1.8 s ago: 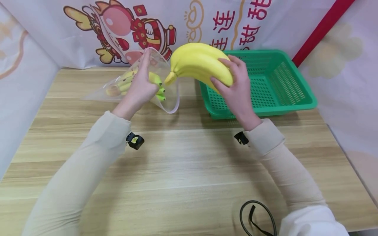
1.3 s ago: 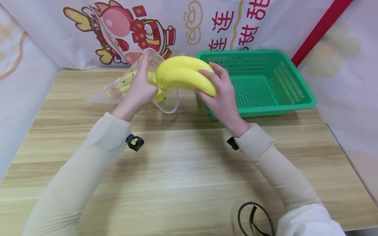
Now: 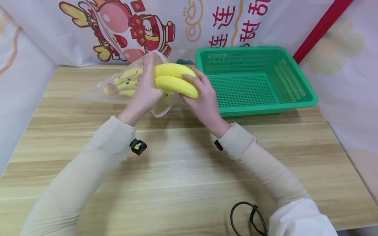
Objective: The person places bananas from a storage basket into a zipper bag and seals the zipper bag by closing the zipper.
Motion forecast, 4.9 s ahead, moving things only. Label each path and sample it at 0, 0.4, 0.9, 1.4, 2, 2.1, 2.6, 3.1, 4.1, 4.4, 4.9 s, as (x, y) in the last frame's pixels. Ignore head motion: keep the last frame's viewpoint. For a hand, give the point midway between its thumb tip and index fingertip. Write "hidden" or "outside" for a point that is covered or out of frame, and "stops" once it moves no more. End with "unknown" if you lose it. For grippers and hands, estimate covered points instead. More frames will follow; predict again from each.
yellow banana bunch: (173, 79) (176, 79) (175, 87) (175, 90) (170, 81) (169, 79) (162, 89) (159, 89) (157, 84) (152, 86) (141, 85)
green-tipped banana bunch: (131, 83) (136, 84) (131, 86) (129, 88) (122, 86) (121, 85) (121, 85) (121, 81) (164, 70) (161, 69) (161, 73)
translucent zipper bag: (131, 85) (132, 87) (128, 88) (124, 90) (120, 91) (121, 91) (126, 90) (125, 87) (149, 79) (150, 75) (143, 73)
left hand: (154, 71) (164, 78) (162, 78) (164, 83) (153, 76) (151, 74) (155, 75) (153, 71) (158, 59) (150, 52) (134, 44)
right hand: (178, 85) (180, 83) (181, 87) (180, 86) (181, 77) (182, 74) (170, 84) (171, 84) (159, 83) (164, 75) (178, 80)

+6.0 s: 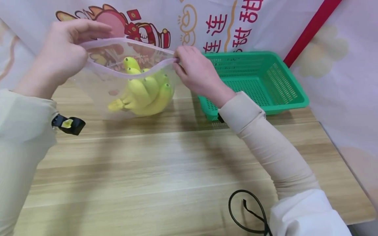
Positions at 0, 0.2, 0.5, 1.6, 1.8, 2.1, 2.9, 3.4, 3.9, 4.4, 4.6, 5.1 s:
yellow banana bunch: (139, 94) (141, 90) (147, 90) (153, 88) (153, 89) (151, 95) (148, 97) (146, 99) (146, 100) (149, 95) stops
green-tipped banana bunch: (159, 98) (161, 100) (168, 103) (173, 102) (173, 104) (168, 108) (161, 110) (157, 112) (158, 113) (164, 109) stops
translucent zipper bag: (129, 79) (132, 80) (139, 82) (147, 81) (148, 81) (149, 84) (144, 84) (142, 86) (146, 87) (144, 85) stops
left hand: (93, 44) (93, 41) (96, 45) (112, 57) (114, 55) (113, 53) (91, 58) (89, 55) (102, 62) (94, 59) (91, 53) (110, 55)
right hand: (172, 65) (175, 63) (180, 60) (167, 40) (143, 40) (120, 42) (109, 56) (89, 56) (99, 66) (110, 66) (113, 62) (112, 61)

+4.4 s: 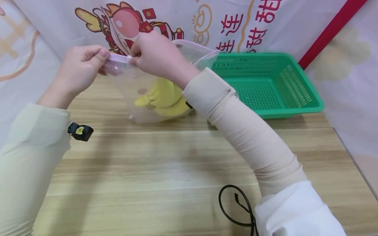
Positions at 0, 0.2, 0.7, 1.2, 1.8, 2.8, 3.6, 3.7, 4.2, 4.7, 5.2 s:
yellow banana bunch: (162, 94) (163, 92) (164, 93) (163, 93) (165, 90) (166, 88) stops
green-tipped banana bunch: (177, 108) (178, 107) (178, 107) (179, 107) (183, 104) (185, 101) (187, 101) stops
left hand: (112, 57) (110, 51) (128, 54) (127, 52) (123, 50) (137, 52) stops
right hand: (127, 64) (130, 61) (129, 59) (133, 60) (140, 55) (149, 57) (156, 54) (156, 54) (152, 55) (157, 57) (159, 58)

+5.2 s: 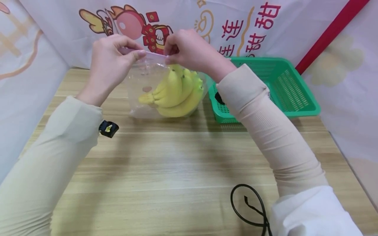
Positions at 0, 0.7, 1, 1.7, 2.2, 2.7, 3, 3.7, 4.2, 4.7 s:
yellow banana bunch: (171, 88) (170, 89) (170, 89) (166, 86) (162, 86) stops
left hand: (141, 52) (137, 53) (133, 52) (137, 50) (141, 56) (141, 53) (142, 54) (139, 54) (141, 53) (136, 53)
right hand: (163, 60) (165, 63) (163, 64) (165, 65) (163, 63) (158, 57) (161, 54) (164, 53) (160, 55) (171, 55)

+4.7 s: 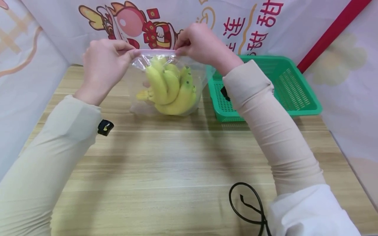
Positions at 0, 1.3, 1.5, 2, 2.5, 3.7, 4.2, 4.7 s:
yellow banana bunch: (161, 83) (159, 84) (158, 84) (157, 83) (158, 83) (162, 84) (159, 91) (161, 95)
green-tipped banana bunch: (184, 99) (183, 100) (181, 100) (180, 99) (181, 99) (182, 94) (178, 87) (179, 85)
translucent zipper bag: (167, 81) (167, 82) (167, 82) (165, 81) (166, 83) (169, 85) (166, 90) (166, 93)
left hand: (137, 51) (133, 51) (132, 51) (129, 53) (133, 54) (150, 80) (149, 96) (149, 92)
right hand: (172, 52) (193, 56) (197, 56) (206, 55) (201, 64) (183, 75) (178, 86) (180, 84)

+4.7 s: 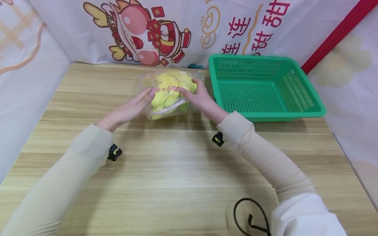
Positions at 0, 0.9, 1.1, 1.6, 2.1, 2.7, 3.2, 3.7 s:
yellow banana bunch: (164, 94) (166, 99) (166, 98) (165, 99) (160, 97) (139, 92) (130, 90) (130, 88)
green-tipped banana bunch: (182, 84) (184, 84) (185, 84) (184, 83) (179, 83) (159, 76) (150, 74) (150, 74)
translucent zipper bag: (170, 92) (171, 96) (171, 96) (169, 96) (165, 96) (146, 89) (137, 87) (137, 87)
left hand: (152, 91) (154, 98) (153, 96) (153, 96) (152, 93) (132, 86) (122, 83) (120, 83)
right hand: (184, 84) (185, 94) (186, 95) (185, 95) (180, 92) (161, 87) (151, 85) (151, 87)

